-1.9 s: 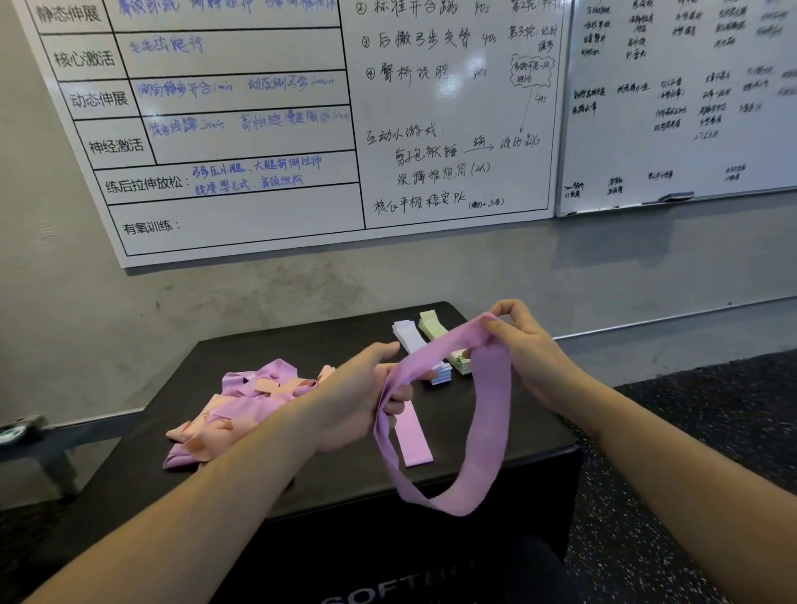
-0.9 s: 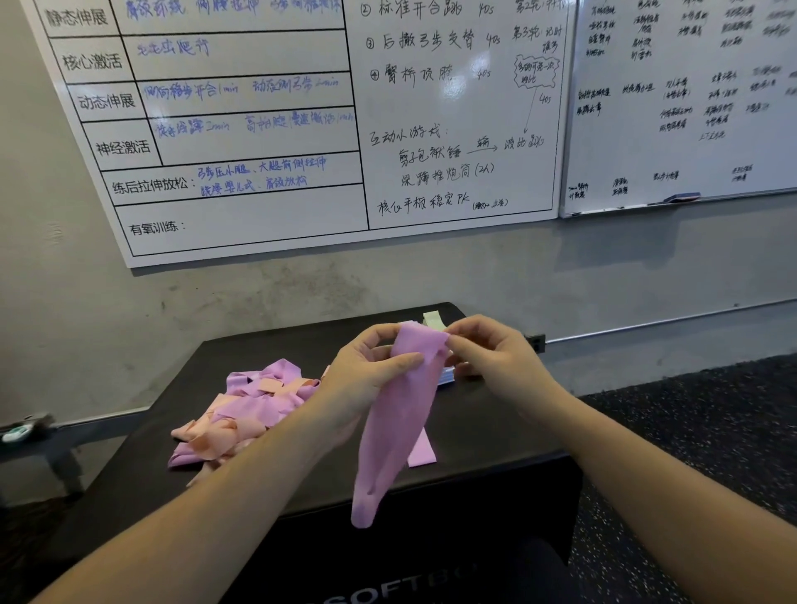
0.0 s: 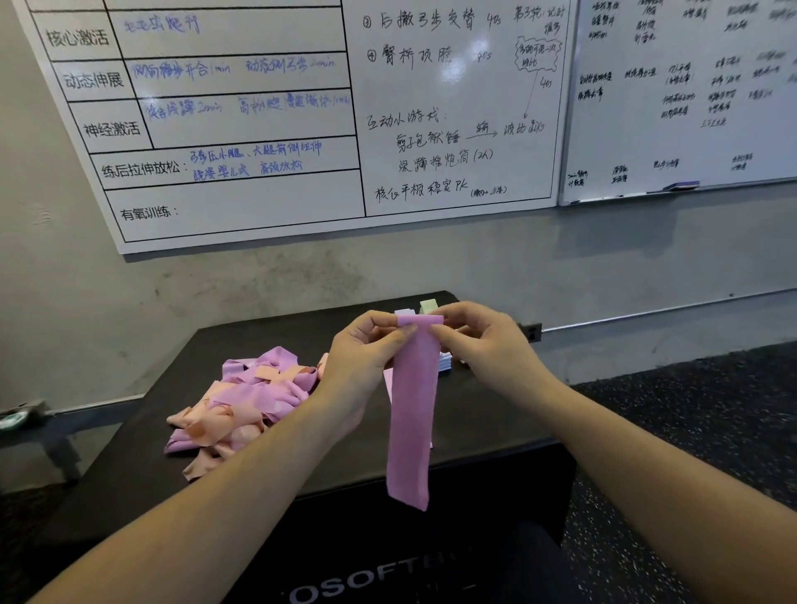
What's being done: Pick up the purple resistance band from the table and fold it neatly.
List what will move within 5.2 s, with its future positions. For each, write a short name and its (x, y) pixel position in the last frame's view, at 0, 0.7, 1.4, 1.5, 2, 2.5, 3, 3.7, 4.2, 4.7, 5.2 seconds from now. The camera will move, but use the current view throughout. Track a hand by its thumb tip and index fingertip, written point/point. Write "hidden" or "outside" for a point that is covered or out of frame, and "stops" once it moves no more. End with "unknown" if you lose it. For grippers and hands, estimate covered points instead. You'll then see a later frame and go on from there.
purple resistance band: (413, 411) (430, 397) (407, 356) (408, 358) (409, 366) (410, 376) (403, 385) (404, 399) (399, 404) stops
left hand: (413, 327)/(412, 326) (418, 327)/(430, 321) (366, 318)/(365, 303) (364, 322)/(366, 310) (368, 339)/(369, 331) (381, 351)/(374, 352) (381, 353)/(380, 350) (387, 361)/(386, 355) (380, 358)/(376, 352) (299, 389)/(307, 386) (274, 409)/(280, 405)
right hand: (431, 325)/(427, 316) (433, 314)/(428, 322) (453, 405)/(446, 375) (454, 404)/(450, 376) (472, 433)/(447, 411) (450, 416)/(440, 411) (424, 433)/(417, 427) (420, 451)/(416, 449) (420, 431)/(417, 430) (401, 409)/(390, 403) (299, 431)/(291, 404)

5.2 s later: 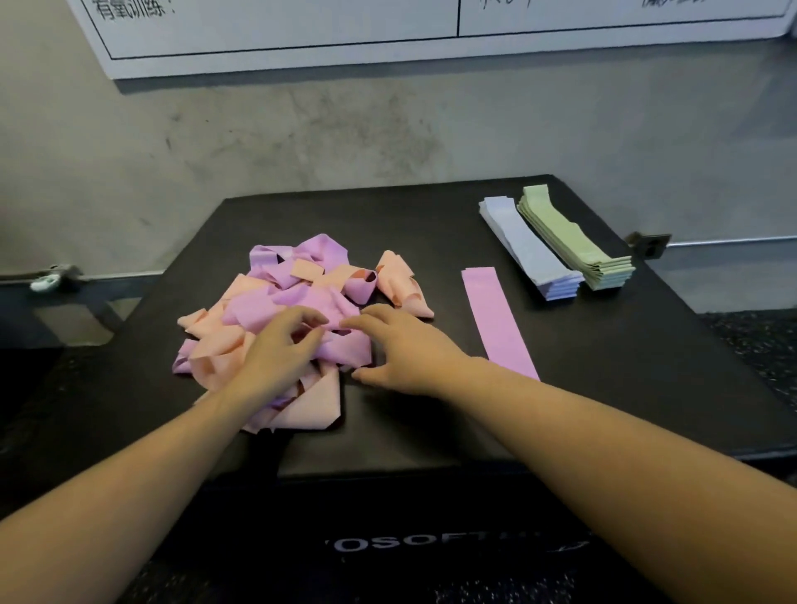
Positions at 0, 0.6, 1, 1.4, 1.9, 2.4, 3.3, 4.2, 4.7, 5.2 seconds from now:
purple resistance band: (342, 346) (397, 318) (467, 346) (485, 347) (586, 359) (763, 336) outside outside outside outside
left hand: (318, 329)/(327, 324) (362, 339)/(355, 306) (420, 286)/(427, 281) (536, 288)/(537, 275) (653, 268)/(675, 273) (659, 158)/(719, 206) outside unknown
right hand: (354, 370)/(342, 326) (450, 319)/(446, 302) (481, 289)/(468, 283) (562, 269)/(545, 210) (740, 200)/(733, 179) outside outside outside outside outside

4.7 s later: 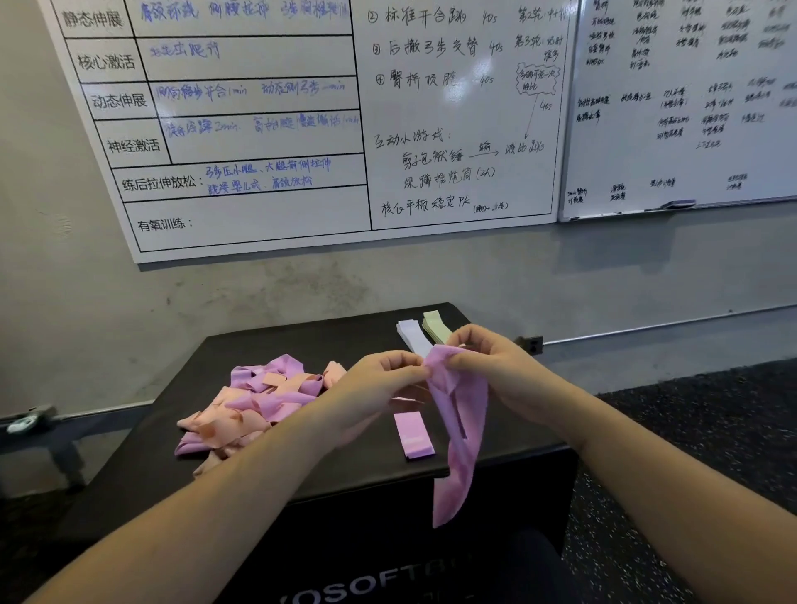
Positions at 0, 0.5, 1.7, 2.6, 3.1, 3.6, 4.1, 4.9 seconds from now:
purple resistance band: (463, 426) (451, 453) (430, 401) (419, 403) (418, 402) (416, 403) (413, 397) (406, 402)
left hand: (432, 372)/(434, 375) (436, 370)/(441, 369) (406, 328)/(414, 338) (392, 330)/(397, 335) (381, 333)/(383, 338) (373, 334)/(373, 341) (372, 333)/(375, 341) (353, 347)/(355, 351)
right hand: (440, 363)/(443, 358) (439, 376)/(425, 386) (433, 428)/(446, 451) (454, 434)/(471, 454) (468, 444)/(481, 445) (475, 426)/(457, 427) (480, 460)/(492, 456) (472, 463)/(470, 431)

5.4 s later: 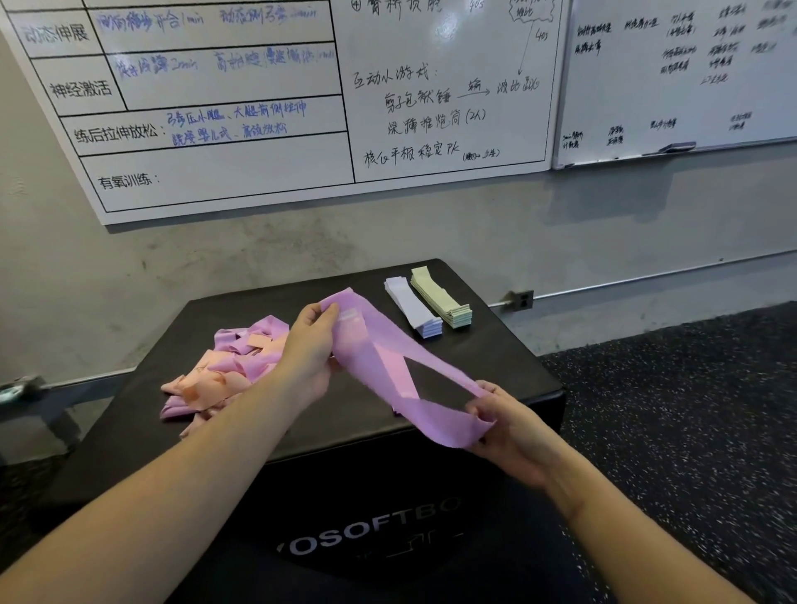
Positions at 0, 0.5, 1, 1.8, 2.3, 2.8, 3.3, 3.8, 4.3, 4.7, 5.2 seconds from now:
purple resistance band: (392, 370) (401, 374) (394, 363) (394, 350) (401, 341) (396, 352) (393, 369) stops
left hand: (338, 307)/(340, 311) (341, 310)/(346, 313) (330, 295)/(328, 302) (341, 292)/(341, 295) (362, 299)/(357, 297) (369, 313)/(363, 306) (379, 322)/(382, 317) (379, 320)/(377, 317) (336, 349)/(339, 340) (264, 378)/(263, 369) (259, 381)/(254, 375)
right hand: (465, 407)/(463, 392) (465, 425)/(465, 409) (452, 416)/(443, 399) (445, 407)/(448, 395) (452, 391)/(442, 383) (429, 385)/(425, 380) (407, 408)/(402, 407) (404, 400)/(402, 395) (399, 380)/(392, 378) (332, 378)/(321, 376) (274, 384)/(280, 387)

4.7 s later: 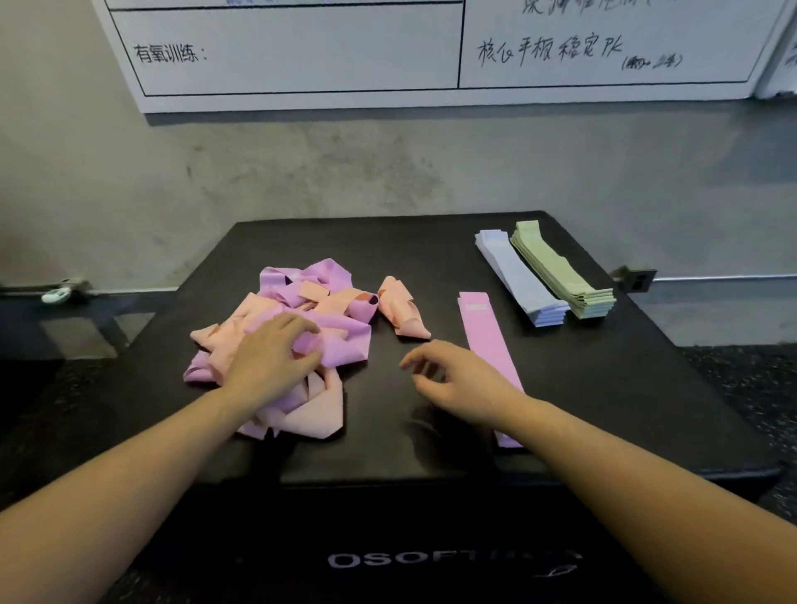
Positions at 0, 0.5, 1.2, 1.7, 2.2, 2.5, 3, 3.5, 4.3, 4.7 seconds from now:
purple resistance band: (326, 336) (291, 345) (358, 310) (446, 346) (571, 429) outside hidden hidden hidden hidden
left hand: (317, 351)/(316, 337) (311, 356)/(305, 344) (324, 353)/(328, 332) (395, 322)/(394, 328) (504, 344)/(493, 311) (573, 395)/(577, 319) (603, 368)/(599, 385) (609, 395)/(619, 348) outside/(782, 376) outside/(792, 336)
right hand: (416, 376)/(400, 369) (331, 363)/(338, 367) (400, 296)/(389, 296) (470, 270)/(466, 286) (559, 250)/(539, 316) (602, 290)/(607, 324) (730, 316)/(735, 318) outside/(789, 296) (782, 342)/(733, 370) (783, 346)/(745, 346)

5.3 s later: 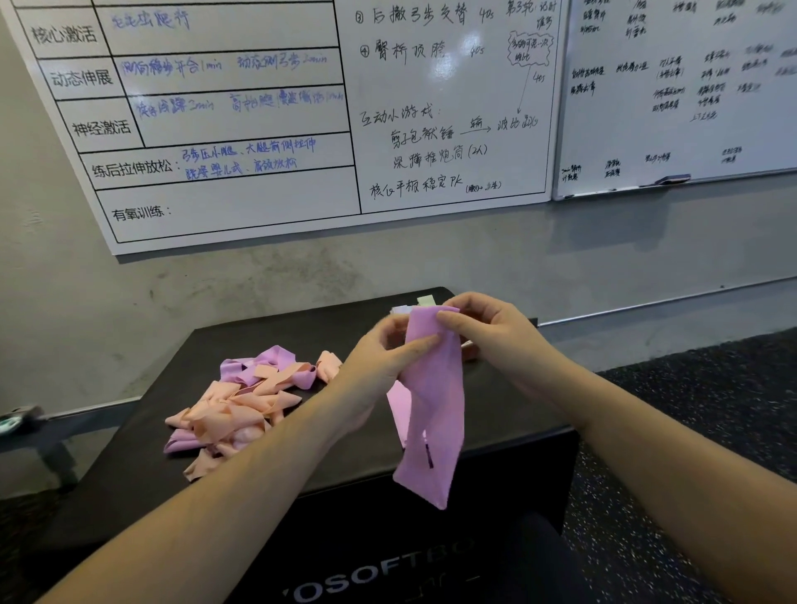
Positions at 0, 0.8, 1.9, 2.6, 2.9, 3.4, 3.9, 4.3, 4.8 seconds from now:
purple resistance band: (433, 405) (430, 394) (394, 369) (396, 374) (402, 380) (400, 387) (401, 382) (399, 391) (401, 402)
left hand: (437, 335)/(431, 322) (409, 315)/(419, 310) (355, 374)/(340, 390) (340, 340)/(339, 343) (351, 352)/(348, 348) (350, 365)/(350, 357) (371, 346)/(368, 346) (385, 352)/(383, 346) (385, 355)/(385, 350)
right hand: (439, 314)/(435, 319) (433, 409)/(426, 402) (477, 403)/(466, 384) (487, 402)/(470, 366) (481, 429)/(466, 404) (466, 404)/(459, 395) (442, 423)/(429, 414) (415, 425)/(410, 419) (409, 441)/(405, 439)

